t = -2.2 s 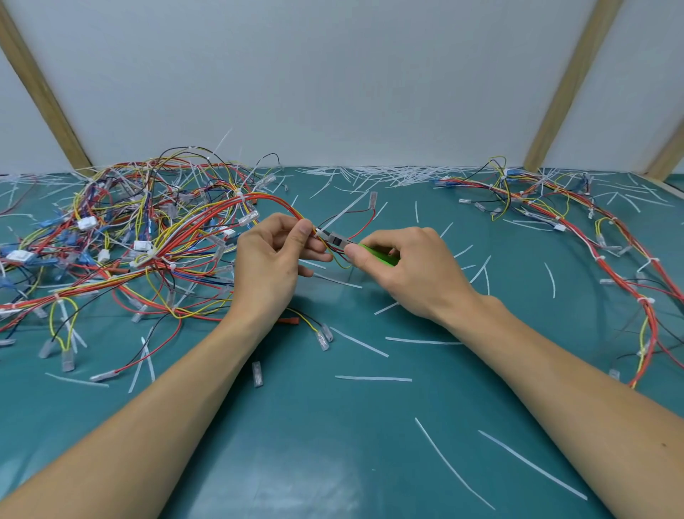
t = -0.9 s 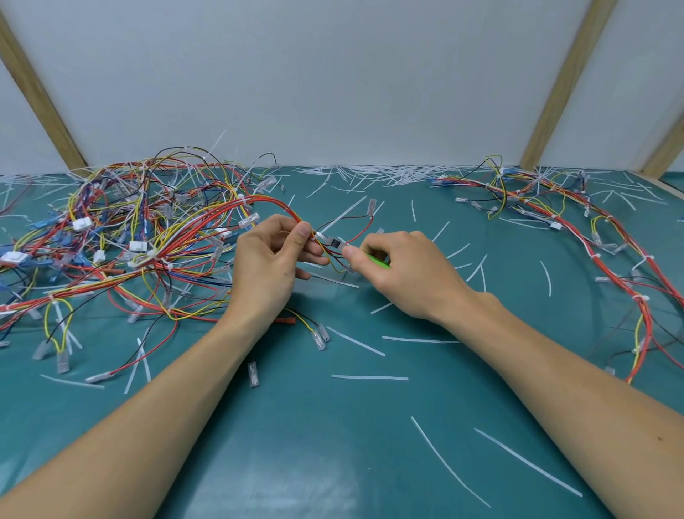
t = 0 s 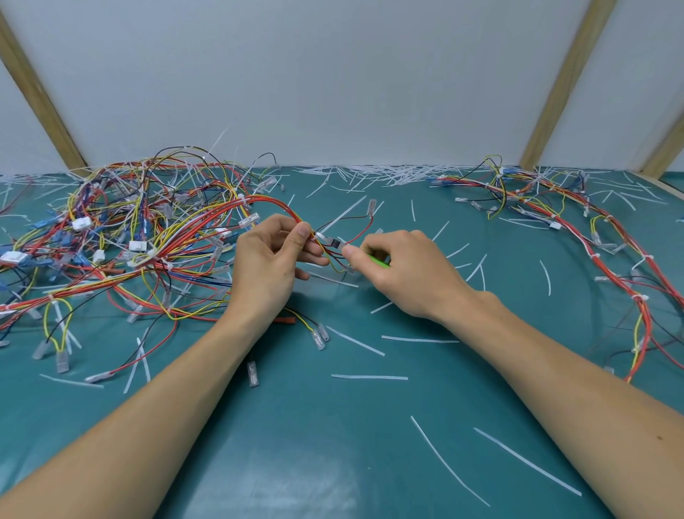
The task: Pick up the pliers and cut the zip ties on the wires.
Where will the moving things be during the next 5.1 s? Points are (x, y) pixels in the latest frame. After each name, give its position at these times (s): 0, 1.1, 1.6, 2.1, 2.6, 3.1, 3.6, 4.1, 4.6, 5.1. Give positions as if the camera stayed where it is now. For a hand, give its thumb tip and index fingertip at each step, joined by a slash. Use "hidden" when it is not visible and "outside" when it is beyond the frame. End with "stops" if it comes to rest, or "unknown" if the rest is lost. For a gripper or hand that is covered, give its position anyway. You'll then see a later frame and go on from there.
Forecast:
green-handled cutting pliers: (360, 254) (360, 254) (361, 254) (361, 254) (363, 251) (382, 217) (386, 212) (359, 234) (427, 196) (487, 191)
multicolored wire harness: (246, 199) (246, 199) (247, 199) (247, 199) (236, 195) (183, 180) (236, 196) (281, 226) (340, 185) (379, 154)
left hand: (304, 222)/(309, 235) (304, 223)/(309, 235) (304, 223)/(309, 235) (303, 223)/(310, 236) (296, 216)/(305, 230) (264, 213)/(273, 228) (311, 219)/(317, 240) (346, 245)/(353, 270) (314, 224)/(324, 233) (256, 223)/(246, 204)
right hand: (346, 244)/(372, 270) (345, 244)/(373, 270) (346, 243)/(374, 271) (345, 244)/(371, 272) (347, 238)/(376, 271) (377, 205)/(385, 246) (374, 203)/(385, 241) (346, 240)/(349, 245) (409, 204)/(410, 218) (467, 200)/(466, 193)

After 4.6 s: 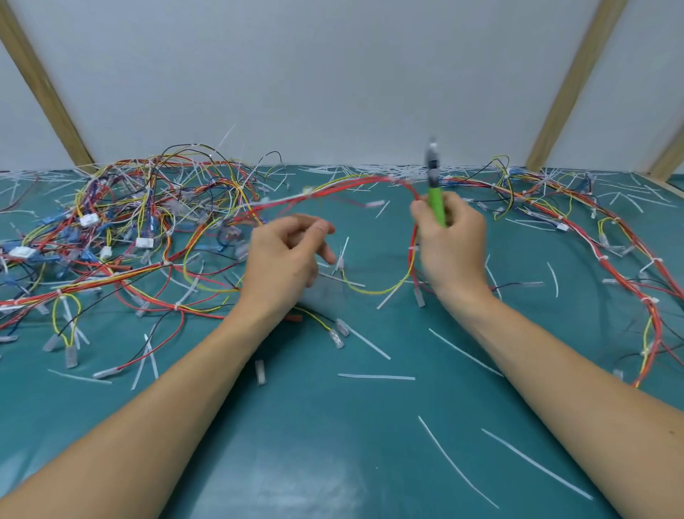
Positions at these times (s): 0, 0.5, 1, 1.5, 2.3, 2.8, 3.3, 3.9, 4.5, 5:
green-handled cutting pliers: (435, 196) (495, 192) (400, 211) (377, 228) (386, 221) (376, 229) (375, 231) (375, 244) (378, 240) (375, 249)
multicolored wire harness: (347, 184) (387, 154) (359, 174) (368, 174) stops
left hand: (322, 223)/(332, 232) (263, 222)/(253, 202) (309, 250)/(320, 245) (346, 250)/(349, 247) (340, 232)/(349, 231) (344, 235)/(343, 246) (342, 238)/(341, 247) (308, 217)/(312, 231) (311, 221)/(317, 234) (315, 224)/(323, 239)
right hand: (417, 204)/(418, 218) (474, 201)/(473, 193) (390, 226)/(387, 226) (355, 240)/(364, 247) (363, 232)/(362, 235) (361, 238)/(366, 245) (362, 239)/(368, 248) (355, 249)/(375, 240) (360, 244)/(375, 236) (353, 253)/(371, 244)

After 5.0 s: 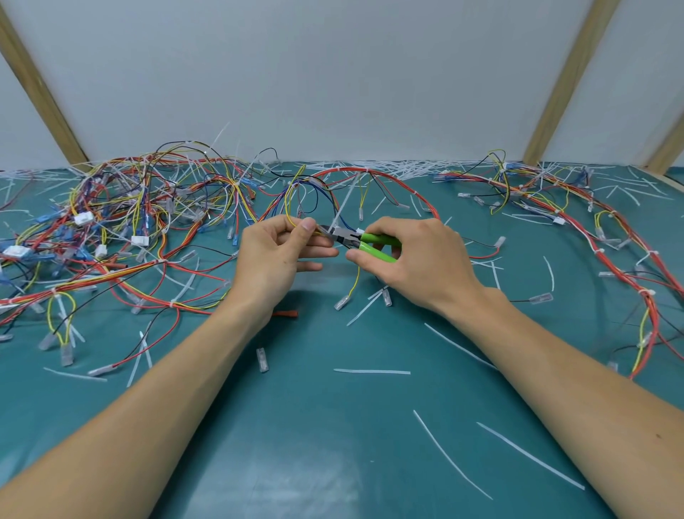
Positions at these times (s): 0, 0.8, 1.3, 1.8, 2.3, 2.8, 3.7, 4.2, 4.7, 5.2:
green-handled cutting pliers: (370, 244) (365, 245) (368, 246) (370, 246) (368, 246) (385, 216) (348, 211) (383, 256) (364, 303) (367, 302)
multicolored wire harness: (359, 170) (359, 170) (357, 170) (358, 170) (357, 170) (360, 170) (363, 168) (361, 169) (361, 168) (357, 190)
left hand: (310, 220)/(318, 235) (310, 215)/(315, 229) (304, 213)/(314, 228) (301, 213)/(313, 230) (304, 210)/(311, 229) (327, 225)/(327, 236) (333, 214)/(350, 230) (331, 228)/(331, 247) (291, 200)/(315, 208) (385, 297)/(399, 294)
right hand: (348, 249)/(366, 240) (346, 244)/(365, 253) (348, 245)/(366, 249) (349, 245)/(365, 243) (348, 246)/(366, 246) (367, 210)/(380, 245) (336, 236)/(343, 212) (373, 235)/(395, 261) (345, 264)/(367, 282) (353, 212)/(362, 161)

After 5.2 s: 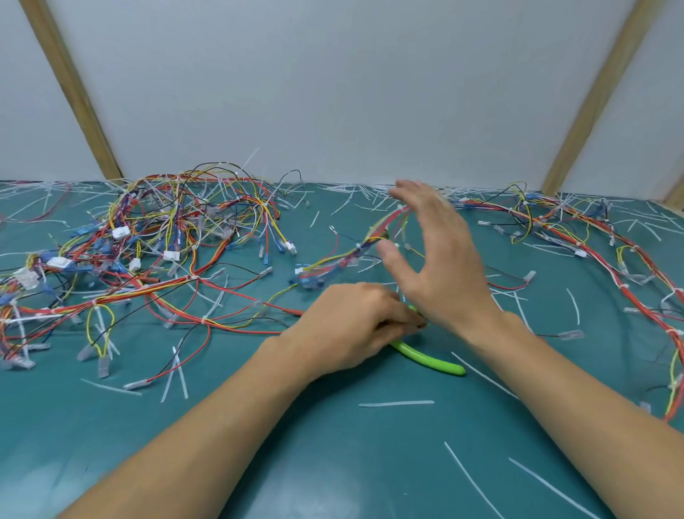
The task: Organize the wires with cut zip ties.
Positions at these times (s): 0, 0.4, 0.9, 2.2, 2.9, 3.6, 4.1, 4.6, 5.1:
multicolored wire harness: (390, 219) (435, 227) (443, 263) (401, 275) (393, 273) (390, 260) (393, 272) (397, 273) (411, 258)
left hand: (413, 324)/(427, 322) (412, 304)/(410, 302) (359, 246)/(364, 257) (357, 241)/(361, 256) (345, 231)/(355, 233) (320, 222)/(331, 231) (322, 221)/(327, 228) (329, 227)/(328, 230) (328, 234)/(330, 222)
right hand: (385, 240)/(395, 192) (414, 260)/(398, 243) (428, 231)/(425, 234) (366, 266)/(368, 258) (379, 265)/(374, 263) (381, 268)/(383, 251) (369, 271)/(364, 273) (372, 267)/(368, 269) (392, 246)/(386, 247)

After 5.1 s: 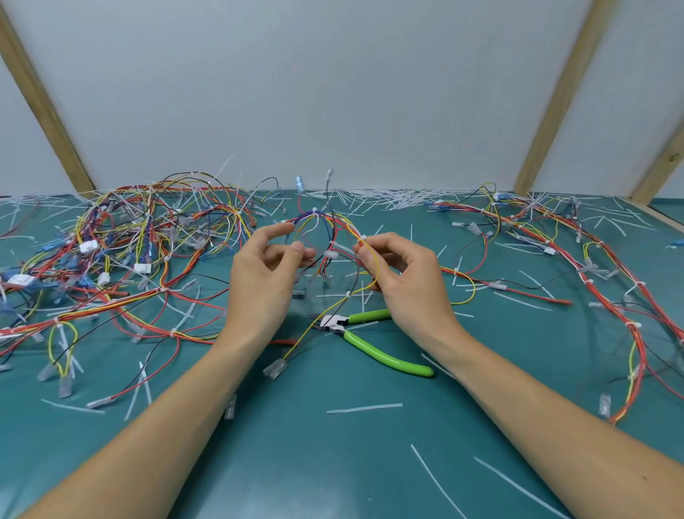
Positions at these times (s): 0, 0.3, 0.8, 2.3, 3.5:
multicolored wire harness: (379, 262) (379, 262) (377, 272) (323, 257) (328, 272)
left hand: (297, 241)/(298, 230) (311, 237)/(317, 235) (328, 242)/(330, 262) (195, 229)/(207, 223) (207, 213)/(223, 211)
right hand: (361, 251)/(354, 253) (364, 248)/(361, 246) (349, 257)/(342, 244) (390, 262)/(385, 253) (392, 260)/(371, 263)

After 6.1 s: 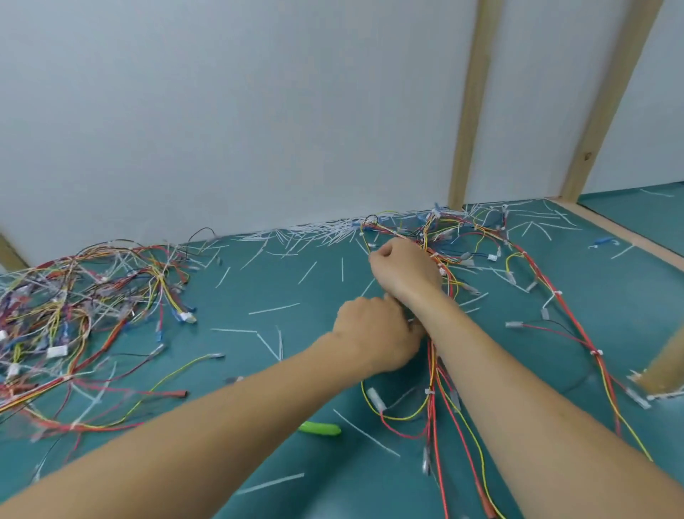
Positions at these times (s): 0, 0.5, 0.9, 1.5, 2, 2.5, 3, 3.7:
multicolored wire harness: (431, 332) (380, 324) (273, 307) stops
multicolored wire harness: (21, 398) (21, 398) (21, 398) (21, 398) (21, 398) (21, 398) (34, 407) (24, 387)
right hand: (377, 255)/(376, 268) (357, 245)/(360, 259) (269, 293)/(268, 304) (261, 328)/(267, 343) (262, 324)/(269, 337) (264, 322)/(268, 335) (260, 331)/(259, 342) (252, 313)/(248, 324)

